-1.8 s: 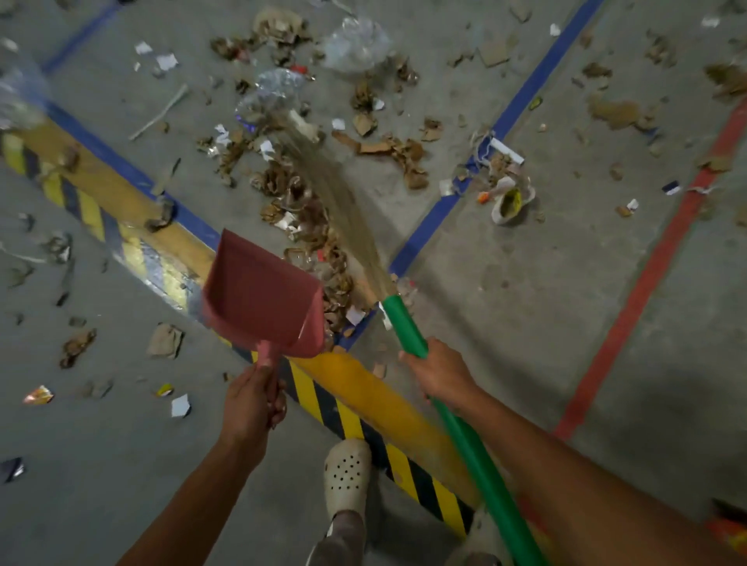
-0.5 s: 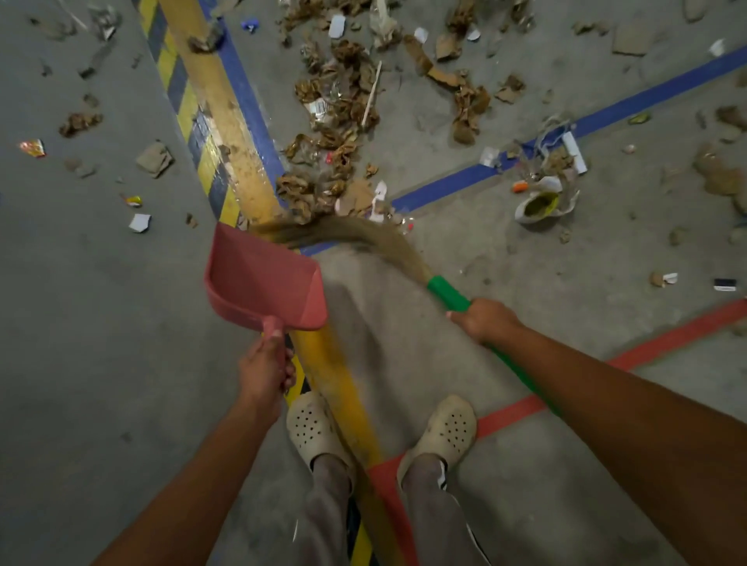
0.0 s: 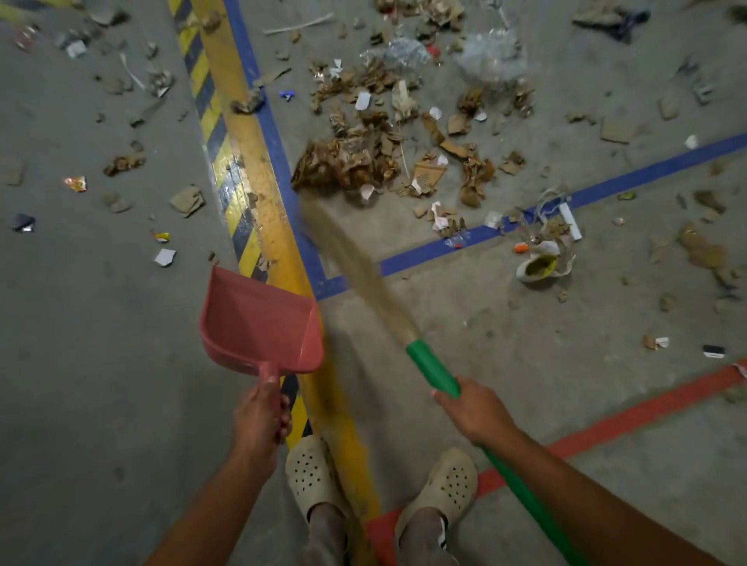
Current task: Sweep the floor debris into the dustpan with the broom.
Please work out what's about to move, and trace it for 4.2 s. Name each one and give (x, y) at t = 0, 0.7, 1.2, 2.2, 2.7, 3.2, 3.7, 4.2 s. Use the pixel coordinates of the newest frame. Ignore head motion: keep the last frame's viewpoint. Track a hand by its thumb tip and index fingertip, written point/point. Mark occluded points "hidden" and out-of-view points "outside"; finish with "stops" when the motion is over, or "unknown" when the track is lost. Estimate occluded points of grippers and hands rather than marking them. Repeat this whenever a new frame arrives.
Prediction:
red plastic dustpan: (261, 326) (255, 310) (121, 355) (72, 313) outside (80, 246) (137, 157) (50, 206)
grass broom with green handle: (423, 356) (471, 303) (279, 371) (273, 288) (168, 300) (280, 237) (335, 195) (193, 220)
folded cardboard scrap: (187, 201) (187, 201) (187, 201) (187, 201) (187, 201) (240, 123) (298, 87) (298, 87)
left hand: (271, 368)/(283, 394) (263, 354)/(276, 379) (155, 392)/(165, 405) (97, 348)/(110, 368) (21, 357)/(30, 369) (103, 277)/(109, 288) (150, 199)/(158, 213) (67, 247)/(77, 261)
right hand: (431, 389)/(446, 392) (465, 329)/(473, 358) (296, 396)/(318, 396) (276, 315)/(301, 328) (190, 320)/(209, 317) (276, 254)/(286, 274) (327, 220)/(334, 241) (195, 248)/(213, 259)

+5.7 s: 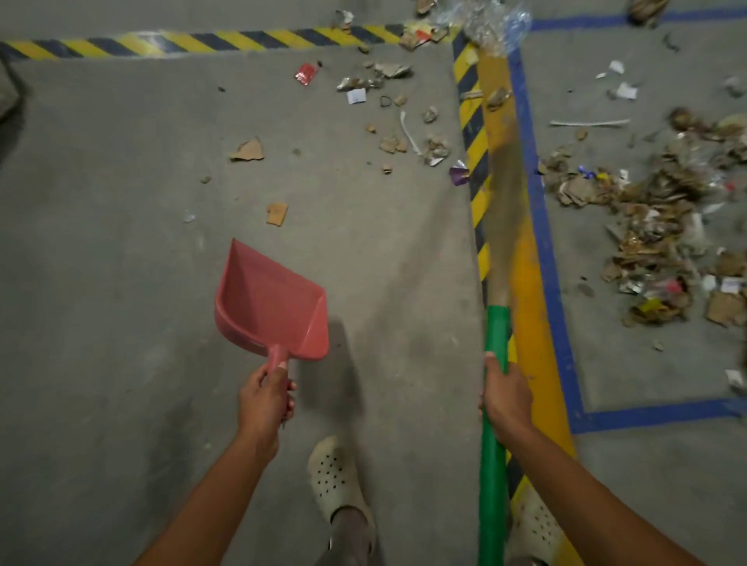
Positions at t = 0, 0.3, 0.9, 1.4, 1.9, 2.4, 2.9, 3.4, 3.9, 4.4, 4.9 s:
red plastic dustpan: (272, 306) (298, 305) (213, 292) (113, 270) (192, 191) (79, 194) outside (66, 182) (189, 148) (344, 116) (350, 79)
grass broom with green handle: (498, 322) (427, 347) (408, 294) (265, 280) (393, 226) (220, 225) (169, 255) (288, 215) (322, 230) (519, 233) (497, 179)
yellow-orange candy wrapper: hidden (238, 187) (143, 194) (143, 194) (143, 194) (143, 194) (132, 181) (241, 28) (290, 50) stops
purple candy wrapper: (459, 174) (477, 155) stops
left hand: (281, 364)/(289, 373) (306, 358)/(312, 372) (228, 348)/(237, 360) (138, 313)/(146, 328) (204, 236)/(211, 247) (102, 236)/(107, 247) (12, 248)/(26, 267) (78, 226)/(85, 238) (190, 192)/(194, 204) (338, 155)/(337, 172) (341, 126)/(344, 136)
right hand: (490, 347)/(484, 372) (435, 368)/(449, 382) (409, 328)/(419, 346) (274, 298)/(296, 308) (387, 247)/(400, 268) (214, 259)/(243, 264) (165, 274)/(192, 282) (271, 241)/(286, 261) (320, 246)/(332, 268) (507, 249)/(491, 262) (487, 202)/(476, 224)

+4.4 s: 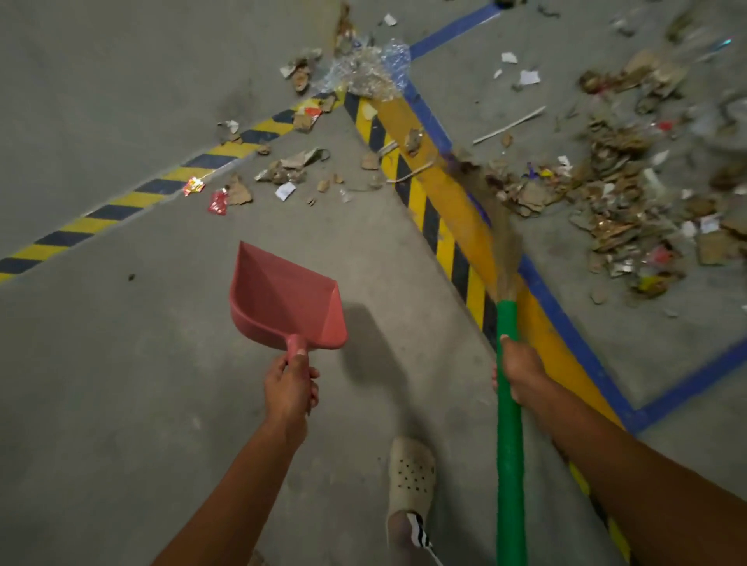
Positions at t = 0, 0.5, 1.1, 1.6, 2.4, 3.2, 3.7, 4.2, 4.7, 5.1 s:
red plastic dustpan: (287, 301) (276, 266) (99, 317) (44, 325) (131, 237) (165, 214) (9, 179) outside outside outside
grass broom with green handle: (508, 317) (466, 290) (219, 300) (188, 304) (246, 256) (348, 225) (121, 170) (20, 153) outside (62, 204)
yellow-orange candy wrapper: (194, 186) (194, 186) (194, 186) (194, 186) (194, 186) (194, 186) (194, 186) (194, 186) (194, 186) (89, 140)
red candy wrapper: (218, 202) (218, 202) (218, 202) (218, 202) (211, 131) (15, 192) (15, 192) (15, 192) (15, 192) (72, 132)
left hand: (300, 344)/(308, 361) (290, 318)/(298, 328) (119, 350)/(137, 363) (66, 350)/(77, 368) (140, 273)/(152, 290) (172, 254)/(174, 270) (32, 222)/(39, 236) outside outside outside
right hand: (504, 338)/(495, 360) (468, 323)/(466, 345) (224, 326)/(249, 333) (190, 318)/(214, 329) (244, 284)/(262, 298) (339, 246)/(338, 271) (127, 219)/(134, 220) (33, 192)/(55, 186) outside (52, 217)/(81, 229)

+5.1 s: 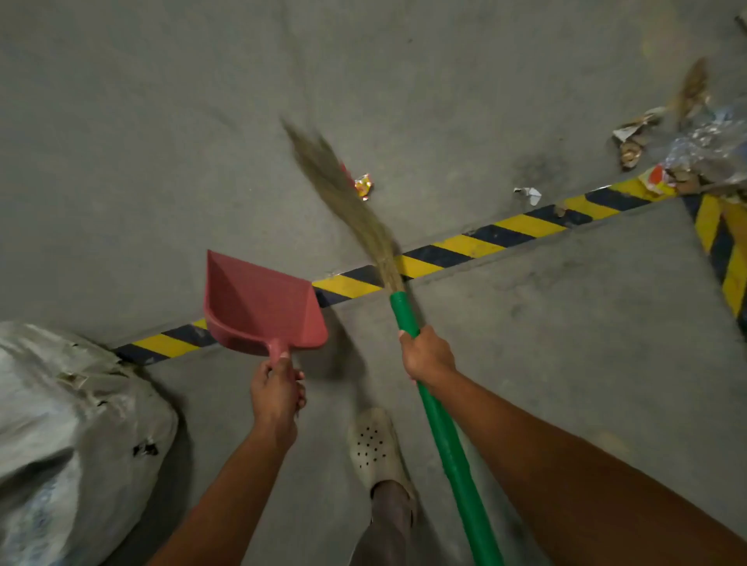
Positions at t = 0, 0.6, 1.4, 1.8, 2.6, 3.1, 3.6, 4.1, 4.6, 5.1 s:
red plastic dustpan: (264, 306) (482, 239) outside (630, 173) (516, 172) (722, 193) outside outside outside outside
grass broom with green handle: (403, 308) (677, 342) outside outside (687, 276) outside outside outside outside outside
yellow-orange candy wrapper: (363, 186) (733, 216) hidden hidden hidden hidden hidden hidden hidden hidden
red candy wrapper: (345, 173) (503, 152) (503, 152) (503, 152) (616, 154) outside stops
clear bubble wrap piece: (710, 149) (710, 149) outside outside (735, 48) stops
left hand: (284, 350)/(288, 363) (479, 294)/(480, 314) (729, 276)/(730, 290) (613, 236)/(613, 250) (508, 227)/(510, 244) (696, 248)/(690, 270) outside outside outside outside
right hand: (402, 331)/(417, 342) (670, 361)/(654, 383) outside outside (684, 294)/(675, 321) outside outside outside outside outside

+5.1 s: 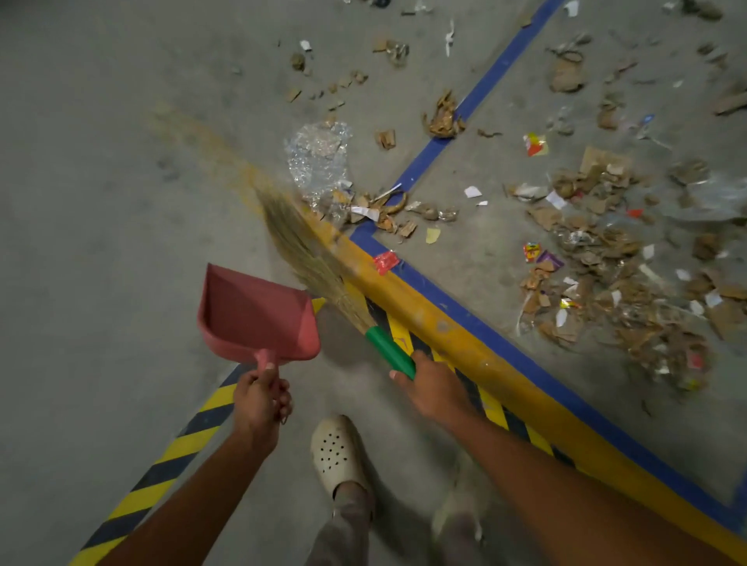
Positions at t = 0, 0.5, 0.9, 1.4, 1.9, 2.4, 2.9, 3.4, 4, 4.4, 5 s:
red plastic dustpan: (258, 317) (346, 302) (447, 275) (462, 277) (359, 314) (360, 302) (377, 268) (281, 222) (242, 140) (240, 147) (300, 116)
grass broom with green handle: (384, 342) (486, 338) (624, 344) (579, 357) (465, 363) (544, 342) (528, 306) (409, 240) (356, 188) (344, 187) (464, 187)
clear bubble wrap piece: (320, 161) (367, 158) (453, 179) (453, 179) (453, 179) (520, 137) (546, 137) (546, 137) (546, 137) (546, 137) hidden
flat rectangular cardboard piece: (317, 140) (317, 140) (317, 140) (317, 140) (317, 140) (317, 140) (317, 140) (317, 140) (317, 140) (317, 140) (502, 127)
crumpled brown paper wad: (444, 118) (444, 118) (444, 118) (444, 118) (444, 118) (444, 118) (444, 118) (444, 118) (444, 118) (444, 118) (503, 106)
left hand: (272, 364)/(274, 369) (350, 349)/(356, 357) (439, 325)/(445, 333) (459, 329)/(459, 341) (362, 358)/(363, 364) (364, 344)/(365, 352) (382, 309)/(380, 325) (286, 278)/(287, 298) (251, 190)/(253, 199) (244, 184)/(245, 195) (295, 153)/(294, 163)
right hand: (392, 370)/(411, 364) (483, 353)/(491, 373) (613, 356)/(607, 377) (579, 385)/(570, 408) (475, 383)/(484, 389) (538, 358)/(541, 385) (520, 336)/(523, 358) (409, 271)/(425, 293) (367, 202)/(382, 221) (349, 196)/(361, 216) (460, 196)/(447, 213)

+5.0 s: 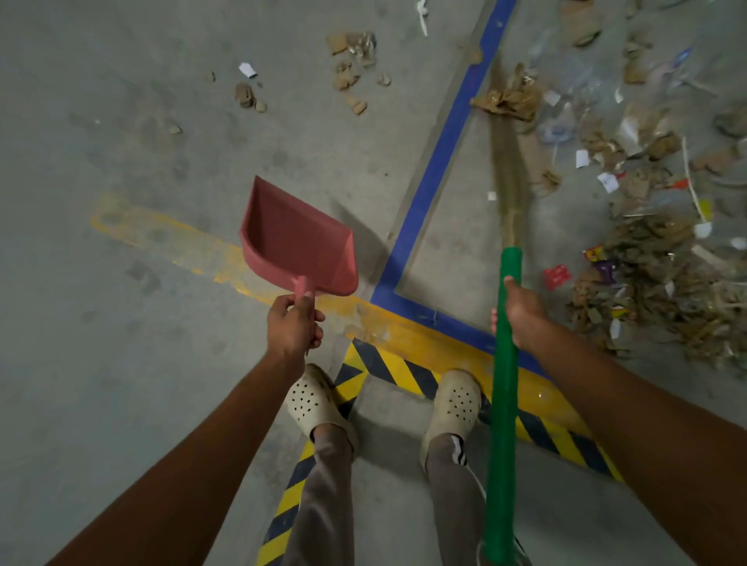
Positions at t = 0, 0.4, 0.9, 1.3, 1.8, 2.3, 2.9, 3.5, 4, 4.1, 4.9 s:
red plastic dustpan: (298, 243) (305, 238) (346, 240) (347, 211) (162, 138) (86, 136) (142, 111) (189, 73) (185, 85) (185, 80) outside
grass broom with green handle: (511, 266) (499, 265) (524, 310) (597, 268) (373, 192) (253, 166) (308, 167) (392, 115) (381, 171) (413, 167) (207, 5)
flat rectangular cardboard piece: (532, 158) (588, 165) (588, 165) hidden hidden hidden hidden hidden hidden hidden hidden
crumpled brown paper wad: (511, 98) (526, 39) (379, 10) (367, 6) (367, 6) (367, 6) (367, 6) outside (552, 7) stops
left hand: (307, 292)/(309, 303) (315, 288)/(317, 298) (346, 292)/(348, 300) (349, 263)/(350, 277) (181, 203)/(186, 222) (112, 176)/(124, 199) (153, 143)/(161, 170) (194, 120)/(192, 140) (188, 136)/(189, 146) (188, 130)/(189, 140) outside/(63, 18)
right hand: (508, 276)/(498, 302) (497, 293)/(489, 319) (521, 321)/(516, 355) (592, 287)/(573, 314) (388, 225)/(398, 257) (269, 185)/(295, 200) (304, 179)/(321, 204) (384, 136)/(380, 170) (378, 183)/(383, 214) (410, 177)/(404, 212) (206, 26)/(237, 66)

